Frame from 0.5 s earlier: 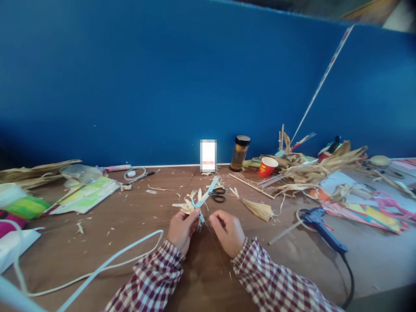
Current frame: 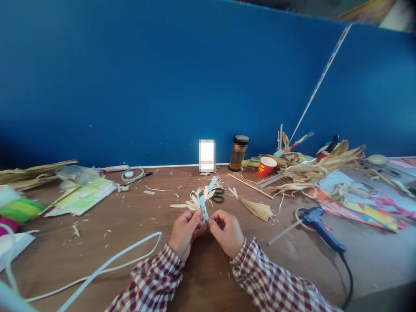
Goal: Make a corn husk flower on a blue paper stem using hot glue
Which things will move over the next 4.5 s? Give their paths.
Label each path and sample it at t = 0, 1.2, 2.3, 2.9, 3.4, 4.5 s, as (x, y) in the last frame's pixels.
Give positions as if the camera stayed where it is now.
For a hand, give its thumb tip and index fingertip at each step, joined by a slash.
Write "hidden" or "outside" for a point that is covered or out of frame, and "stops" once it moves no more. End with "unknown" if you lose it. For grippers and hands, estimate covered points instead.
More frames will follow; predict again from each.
corn husk flower on a blue paper-wrapped wire stem: (203, 207) (216, 195) (202, 209) (207, 210) stops
left hand: (203, 211)/(204, 215) (201, 210)/(201, 213) (206, 216)/(206, 221) (213, 220)/(210, 226) (212, 217)/(212, 222) (214, 222)/(211, 224)
right hand: (209, 220)/(209, 226) (221, 206)/(219, 210) (206, 221)/(205, 225) (213, 212)/(214, 220) (214, 209)/(215, 218) (210, 215)/(209, 214)

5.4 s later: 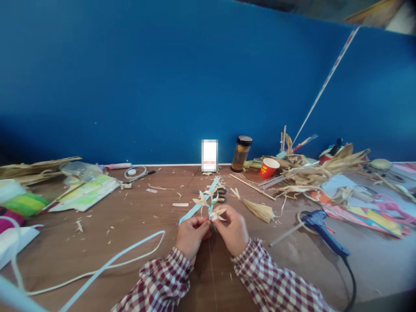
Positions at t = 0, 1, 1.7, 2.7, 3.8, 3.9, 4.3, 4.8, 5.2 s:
left hand: (215, 220)/(210, 221) (211, 214)/(209, 215) (209, 215)/(207, 213) (214, 220)/(209, 222) (211, 218)/(209, 213) stops
right hand: (214, 217)/(214, 214) (215, 211)/(219, 208) (211, 215)/(210, 219) (211, 222)/(211, 226) (212, 217)/(212, 220) (212, 217)/(212, 220) (210, 217)/(211, 217) stops

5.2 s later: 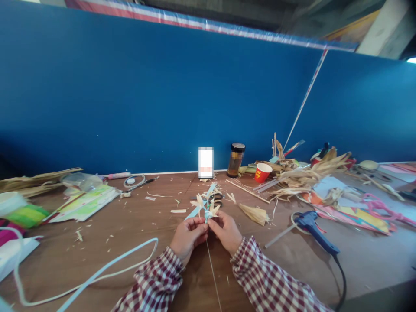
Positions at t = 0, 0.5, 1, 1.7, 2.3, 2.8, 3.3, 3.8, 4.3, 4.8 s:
left hand: (210, 225)/(205, 221) (209, 224)/(206, 222) (209, 222)/(205, 224) (207, 220)/(202, 216) (208, 222)/(206, 217) (207, 221)/(205, 219) (210, 222)/(207, 219) (208, 220)/(205, 214) (204, 217)/(202, 218) (205, 218)/(202, 220)
right hand: (207, 220)/(207, 219) (208, 220)/(207, 217) (207, 220)/(210, 221) (206, 222)/(210, 215) (206, 224)/(213, 216) (205, 221)/(207, 217) (209, 218)/(212, 215) (214, 213)/(219, 209) (208, 219)/(212, 207) (207, 219)/(210, 211)

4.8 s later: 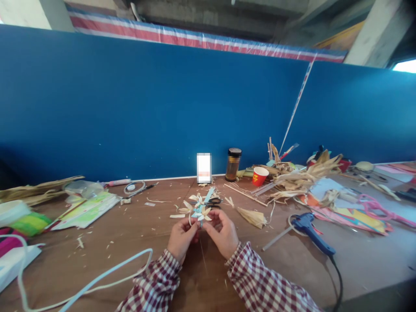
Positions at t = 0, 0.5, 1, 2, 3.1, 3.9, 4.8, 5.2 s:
corn husk flower on a blue paper-wrapped wire stem: (199, 214) (200, 216) (199, 217) (208, 223) (209, 225) (207, 227) stops
left hand: (203, 222)/(200, 224) (206, 225)/(202, 227) (201, 222)/(200, 221) (205, 222)/(201, 216) (207, 225)/(202, 217) (209, 227)/(210, 230) (206, 224)/(204, 231) (207, 225)/(208, 228)
right hand: (205, 223)/(208, 215) (209, 223)/(206, 220) (209, 225)/(206, 222) (209, 221)/(210, 223) (210, 221)/(211, 220) (209, 217)/(211, 220) (216, 217)/(214, 207) (213, 220)/(210, 219)

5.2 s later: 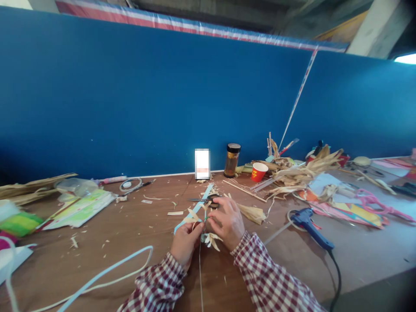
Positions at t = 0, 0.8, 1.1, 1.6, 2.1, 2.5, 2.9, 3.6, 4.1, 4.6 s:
corn husk flower on a blue paper-wrapped wire stem: (204, 224) (191, 214) (194, 216) (208, 230) (206, 229) (195, 218) (195, 219) (197, 218) stops
left hand: (206, 223)/(206, 225) (192, 213)/(189, 212) (197, 217)/(195, 218) (211, 229)/(206, 235) (210, 228)/(208, 230) (199, 218)/(197, 217) (198, 218)/(196, 217) (198, 216)/(197, 217) (202, 221)/(201, 219) (203, 221)/(203, 222)
right hand: (212, 218)/(209, 216) (205, 224)/(204, 214) (214, 212)/(214, 209) (210, 221)/(212, 224) (213, 214)/(211, 220) (203, 233)/(205, 219) (198, 235)/(199, 237) (199, 231)/(201, 233) stops

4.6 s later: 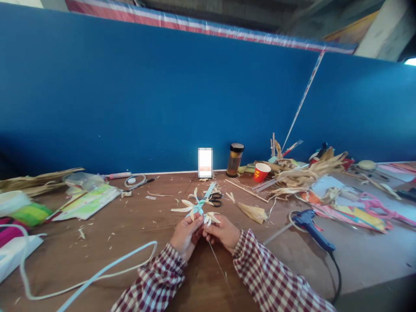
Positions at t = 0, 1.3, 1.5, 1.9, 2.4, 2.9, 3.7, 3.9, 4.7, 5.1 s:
right hand: (203, 226)/(203, 227) (203, 223)/(203, 222) (204, 220)/(206, 223) (205, 221)/(206, 225) (207, 222)/(205, 225) (207, 223)/(206, 219) (208, 222)/(208, 224) (207, 223)/(207, 224) (209, 221)/(205, 217) (210, 220)/(206, 218)

